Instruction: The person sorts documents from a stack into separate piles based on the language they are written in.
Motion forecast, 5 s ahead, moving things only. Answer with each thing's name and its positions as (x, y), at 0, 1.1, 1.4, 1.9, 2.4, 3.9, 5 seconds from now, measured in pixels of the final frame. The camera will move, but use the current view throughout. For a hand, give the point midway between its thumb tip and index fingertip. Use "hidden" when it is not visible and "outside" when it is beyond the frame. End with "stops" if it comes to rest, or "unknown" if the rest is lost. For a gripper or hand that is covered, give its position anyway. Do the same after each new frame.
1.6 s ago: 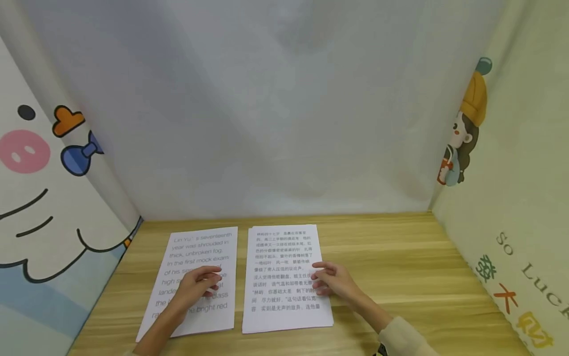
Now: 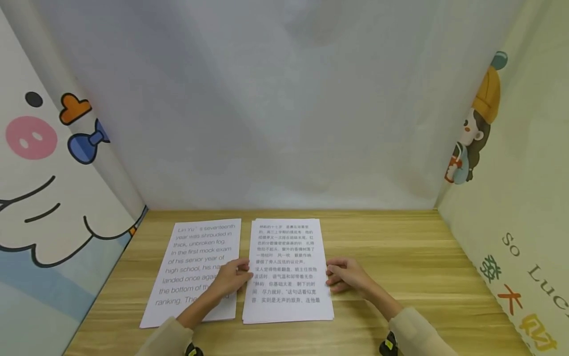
white sheet with Chinese text: (287, 268) (288, 267) (288, 268) (290, 267) (296, 263) (325, 262) (357, 262)
left hand: (249, 262) (251, 262) (250, 262) (251, 262) (256, 260) (283, 260) (315, 258)
right hand: (321, 260) (320, 259) (319, 260) (320, 259) (328, 258) (352, 259) (382, 261)

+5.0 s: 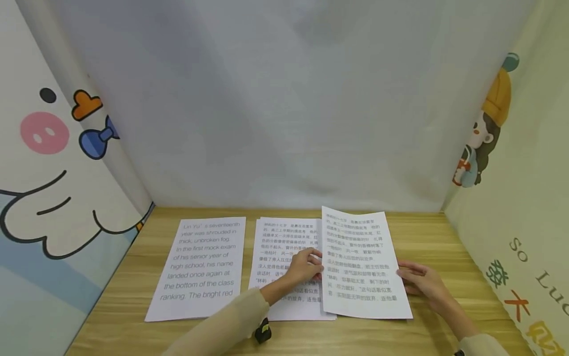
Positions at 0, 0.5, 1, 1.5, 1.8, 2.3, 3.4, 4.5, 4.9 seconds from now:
white sheet with Chinese text: (361, 263) (375, 267) (379, 267) (379, 267) (373, 266) stops
left hand: (318, 258) (332, 262) (336, 263) (330, 261) (326, 261) (287, 253) (252, 256) stops
right hand: (387, 263) (397, 264) (402, 266) (410, 269) (408, 265) (379, 263) (328, 255) (321, 257) (321, 258)

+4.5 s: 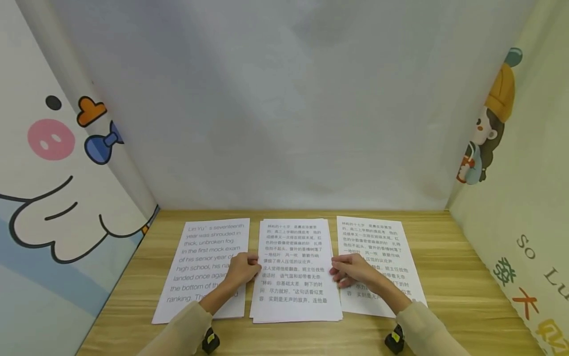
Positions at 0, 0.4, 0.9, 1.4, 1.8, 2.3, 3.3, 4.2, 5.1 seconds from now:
white sheet with Chinese text: (296, 268) (296, 267) (295, 268) (295, 268) (293, 268) (294, 266) (308, 261) (344, 259) (378, 260)
left hand: (258, 257) (257, 258) (256, 257) (258, 257) (256, 257) (256, 255) (268, 252) (301, 246) (334, 246)
right hand: (326, 257) (325, 258) (325, 257) (323, 255) (321, 254) (323, 254) (339, 252) (372, 255) (402, 258)

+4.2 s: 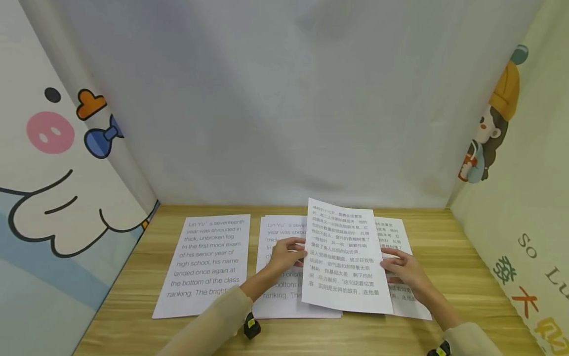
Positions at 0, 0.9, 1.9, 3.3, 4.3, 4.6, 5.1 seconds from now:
white sheet with Chinese text: (344, 256) (379, 258) (379, 264) (385, 267) stops
left hand: (302, 243) (335, 243) (334, 248) (331, 241) (260, 237) (248, 244) (247, 251)
right hand: (373, 252) (403, 256) (405, 256) (411, 258) (365, 250) (355, 251) (337, 253)

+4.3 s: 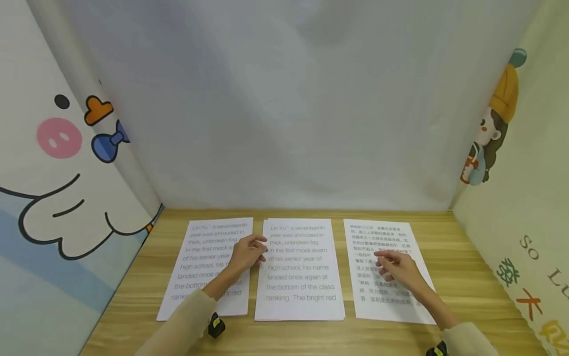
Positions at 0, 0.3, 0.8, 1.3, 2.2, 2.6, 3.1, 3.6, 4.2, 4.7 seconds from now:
left hand: (263, 240) (251, 247) (250, 253) (259, 260) stops
right hand: (367, 252) (357, 254) (339, 255) (329, 261) (328, 262) (328, 259) (327, 261) (328, 263) (329, 260) (331, 258)

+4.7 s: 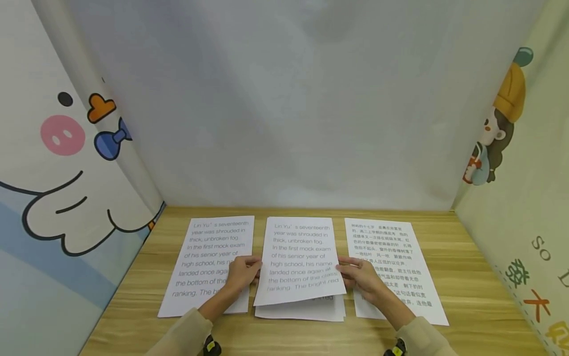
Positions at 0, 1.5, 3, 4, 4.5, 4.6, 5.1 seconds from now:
white sheet with English text: (300, 260) (300, 265) (267, 261) (232, 259) (214, 258) (212, 258) (212, 264)
left hand: (260, 257) (260, 254) (228, 251) (196, 251) (180, 250) (177, 250) (179, 254)
right hand: (331, 257) (331, 257) (301, 257) (269, 257) (251, 254) (248, 253) (245, 255)

